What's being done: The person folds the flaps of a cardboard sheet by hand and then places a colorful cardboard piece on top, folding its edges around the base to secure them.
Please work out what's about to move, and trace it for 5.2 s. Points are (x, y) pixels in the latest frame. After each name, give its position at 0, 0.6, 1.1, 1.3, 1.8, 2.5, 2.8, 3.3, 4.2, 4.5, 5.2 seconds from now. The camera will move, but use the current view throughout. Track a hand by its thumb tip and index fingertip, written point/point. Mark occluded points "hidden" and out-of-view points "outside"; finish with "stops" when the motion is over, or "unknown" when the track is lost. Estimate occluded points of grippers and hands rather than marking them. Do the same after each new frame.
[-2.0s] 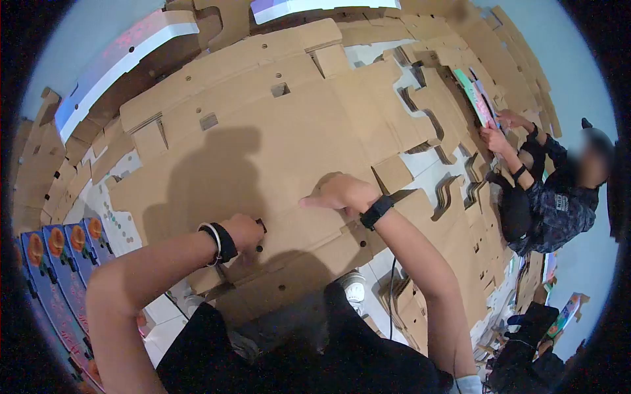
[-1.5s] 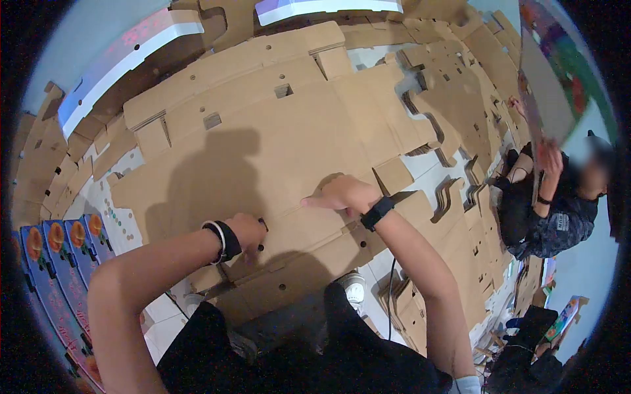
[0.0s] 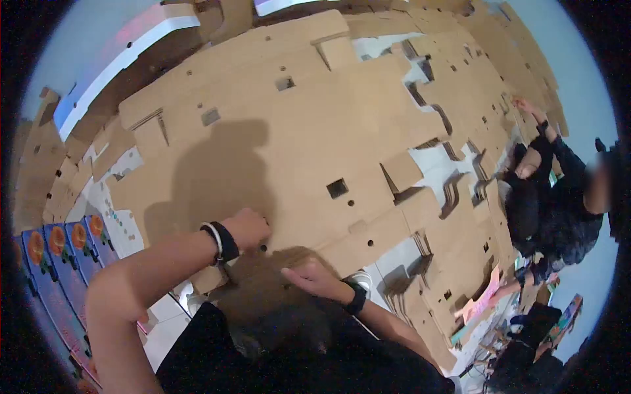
left hand: (257, 242)/(253, 234) (265, 248)/(249, 245) (260, 248)/(252, 242) (258, 249)/(253, 245) (259, 250)/(255, 244) (260, 248)/(253, 241) (260, 248)/(254, 240) (261, 250)/(257, 243) (159, 213)/(160, 188) unknown
right hand: (283, 264)/(293, 274) (277, 307)/(292, 311) (258, 299)/(277, 302) (269, 306)/(285, 304) (324, 277)/(331, 285) (393, 207)/(395, 226) (422, 195)/(420, 215) (406, 186)/(404, 204) (349, 207)/(355, 224) (343, 208)/(352, 225) (348, 208)/(357, 224)

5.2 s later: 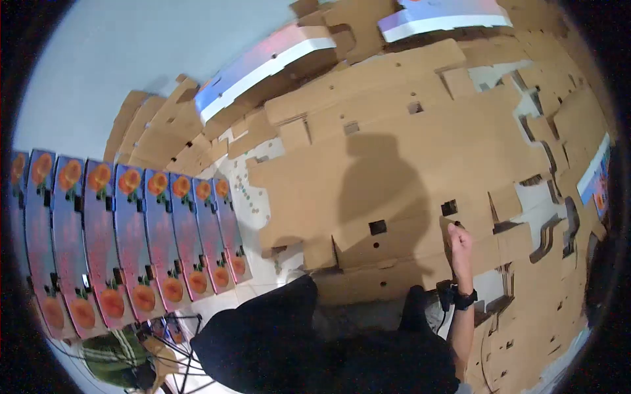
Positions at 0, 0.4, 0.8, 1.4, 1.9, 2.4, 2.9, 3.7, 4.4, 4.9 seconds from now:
colorful peach-print cardboard box with brown inside: hidden hidden outside (400, 116) (389, 121) (398, 126) (400, 141) (374, 124) (376, 121) (370, 119)
right hand: (451, 227)/(455, 242) (449, 226)/(453, 243) (452, 225)/(452, 242) (494, 154)/(493, 138) (441, 170)/(444, 154) (454, 171)/(448, 167) (475, 135)/(473, 133) (409, 152)/(418, 154) (401, 155)/(427, 162) (401, 146)/(418, 131)

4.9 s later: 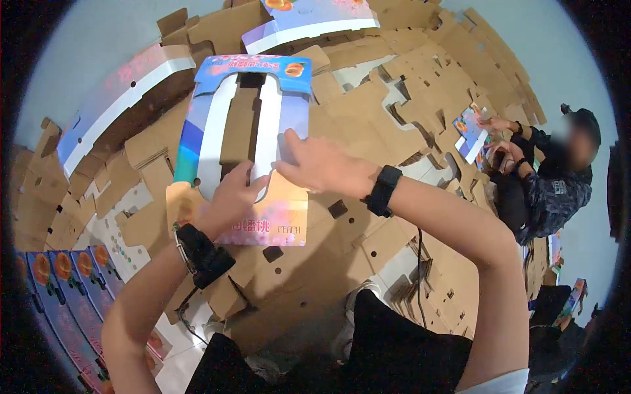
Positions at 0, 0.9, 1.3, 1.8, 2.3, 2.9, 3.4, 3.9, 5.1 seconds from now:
colorful peach-print cardboard box with brown inside: (242, 141) (249, 170) (264, 172) (241, 179) (242, 139) (246, 140) (249, 163) (250, 170) (251, 173)
left hand: (266, 177)/(256, 174) (309, 185)/(300, 177) (329, 183)/(320, 169) (321, 184)/(308, 165) (265, 120)/(270, 123) (228, 165)/(222, 158) (274, 187)/(265, 195) stops
right hand: (281, 164)/(295, 143) (310, 131)/(297, 128) (307, 124)/(313, 117) (277, 116)/(296, 130) (277, 120)/(274, 112) (283, 189)/(243, 150) (309, 123)/(268, 116) (305, 181)/(320, 186) (312, 200)/(340, 183)

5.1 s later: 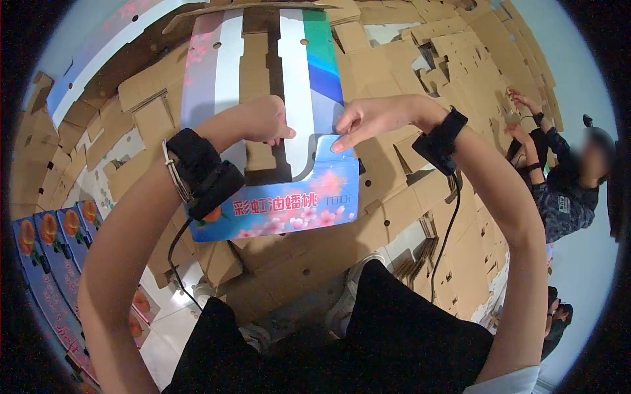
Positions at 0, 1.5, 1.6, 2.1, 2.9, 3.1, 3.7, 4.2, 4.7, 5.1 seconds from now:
colorful peach-print cardboard box with brown inside: (264, 113) (268, 117) (264, 117) (268, 119) (267, 112) (266, 113) (259, 138) (272, 134) (248, 106) (273, 124)
left hand: (292, 135)/(278, 136) (302, 136)/(281, 152) (294, 133)/(283, 143) (215, 176)/(212, 151) (242, 112)/(231, 51) (246, 105)/(239, 40) (140, 127)/(144, 99) (129, 133)/(135, 102) unknown
right hand: (336, 152)/(370, 138) (342, 143)/(374, 135) (337, 142)/(370, 129) (333, 144)/(367, 131) (298, 114)/(317, 92) (275, 117)/(285, 97) (407, 102)/(409, 101) (404, 77)/(411, 60) (413, 41)/(421, 56) (408, 130)/(403, 118)

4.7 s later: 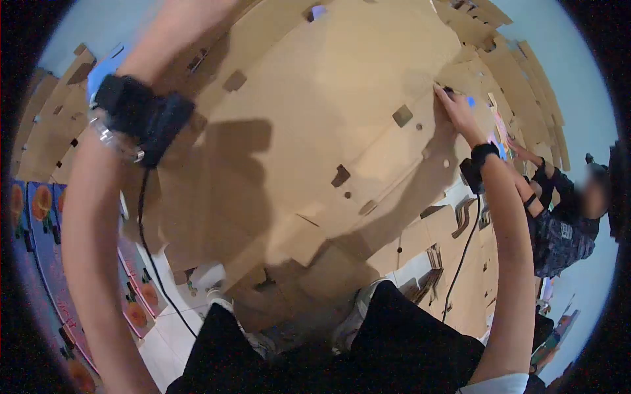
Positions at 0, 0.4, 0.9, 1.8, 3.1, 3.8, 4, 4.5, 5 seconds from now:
colorful peach-print cardboard box with brown inside: (301, 133) (313, 151) (312, 159) (310, 166) (307, 173) (318, 163) stops
left hand: outside (254, 87)/(261, 79) (213, 141)/(207, 137) (181, 172)/(177, 162) (211, 100)/(200, 77) (212, 96)/(205, 74) (208, 97)/(202, 74) (267, 99)/(274, 80) (369, 211)/(371, 205)
right hand: (438, 90)/(443, 103) (425, 168)/(422, 157) (420, 176)/(422, 173) (409, 200)/(413, 201) (378, 99)/(382, 94) (452, 192)/(447, 211) (450, 196)/(443, 218) (404, 227)/(405, 247) (362, 258)/(371, 270)

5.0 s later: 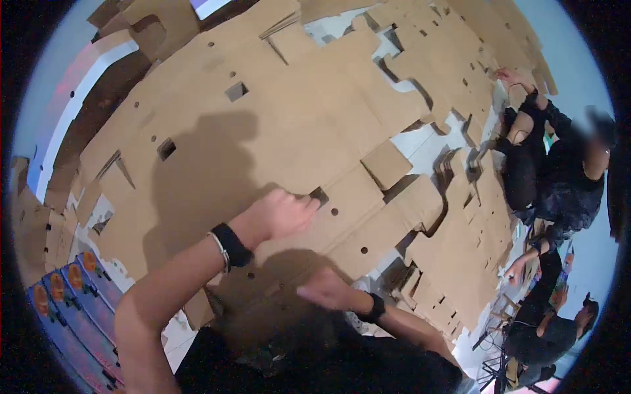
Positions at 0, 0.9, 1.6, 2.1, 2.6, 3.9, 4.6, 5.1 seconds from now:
right hand: (299, 283)/(317, 290) (282, 293)/(299, 304) (399, 234)/(387, 251) (460, 162)/(456, 187) (409, 94)/(412, 106) (237, 188)/(265, 200) (242, 210)/(257, 222) (271, 223)/(278, 231)

